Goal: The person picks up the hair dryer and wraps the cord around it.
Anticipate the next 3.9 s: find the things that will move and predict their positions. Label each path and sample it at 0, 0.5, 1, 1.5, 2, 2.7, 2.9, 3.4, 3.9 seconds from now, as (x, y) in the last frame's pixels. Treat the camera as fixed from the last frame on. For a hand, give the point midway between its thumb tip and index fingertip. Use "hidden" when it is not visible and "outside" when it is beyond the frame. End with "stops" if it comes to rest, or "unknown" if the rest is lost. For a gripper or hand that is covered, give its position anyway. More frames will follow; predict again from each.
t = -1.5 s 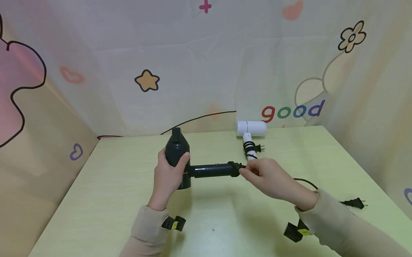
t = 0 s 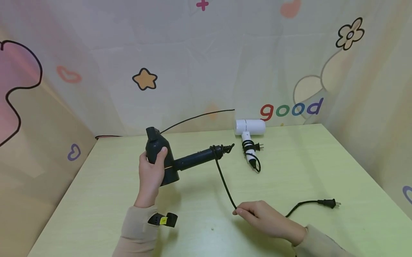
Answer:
black hair dryer with cord: (175, 164) (178, 165) (181, 168) (185, 173) (191, 182) (195, 188) (196, 188) (193, 184) (191, 176)
left hand: (163, 147) (167, 147) (171, 147) (177, 150) (186, 155) (193, 159) (194, 159) (190, 156) (184, 151)
right hand: (235, 207) (236, 199) (235, 186) (241, 176) (240, 167) (243, 163) (242, 164) (243, 171) (242, 177)

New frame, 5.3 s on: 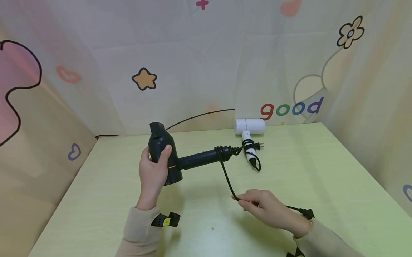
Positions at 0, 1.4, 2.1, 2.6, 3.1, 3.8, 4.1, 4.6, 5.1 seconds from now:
black hair dryer with cord: (179, 163) (188, 179) (194, 195) (194, 192) (190, 180) (178, 161) (174, 158) (175, 157) (178, 161)
left hand: (167, 143) (181, 152) (194, 163) (192, 161) (185, 154) (167, 143) (161, 141) (160, 140) (167, 144)
right hand: (237, 197) (244, 175) (245, 162) (243, 156) (240, 162) (237, 176) (235, 182) (233, 188) (232, 189)

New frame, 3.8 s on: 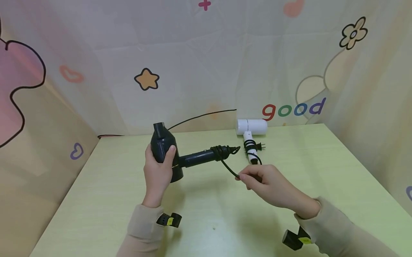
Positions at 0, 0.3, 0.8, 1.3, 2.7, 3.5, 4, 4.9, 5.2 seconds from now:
black hair dryer with cord: (180, 161) (176, 158) (177, 157) (180, 161) (192, 184) (196, 190) (193, 183) (184, 169) (184, 168)
left hand: (169, 143) (163, 141) (162, 140) (169, 144) (189, 156) (194, 160) (189, 155) (175, 146) (173, 146)
right hand: (239, 176) (237, 182) (235, 189) (234, 189) (241, 176) (240, 172) (237, 173) (229, 184) (226, 186)

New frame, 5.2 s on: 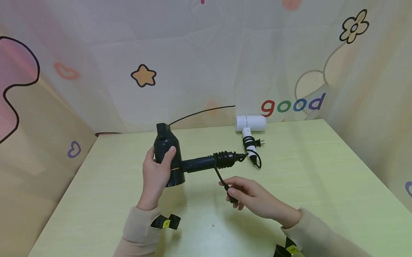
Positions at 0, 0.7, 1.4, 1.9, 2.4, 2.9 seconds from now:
black hair dryer with cord: (182, 166) (188, 174) (195, 189) (197, 188) (203, 178) (204, 165)
left hand: (171, 144) (180, 149) (197, 159) (204, 157) (210, 151) (210, 140)
right hand: (224, 184) (230, 185) (228, 188) (222, 190) (217, 191) (216, 178)

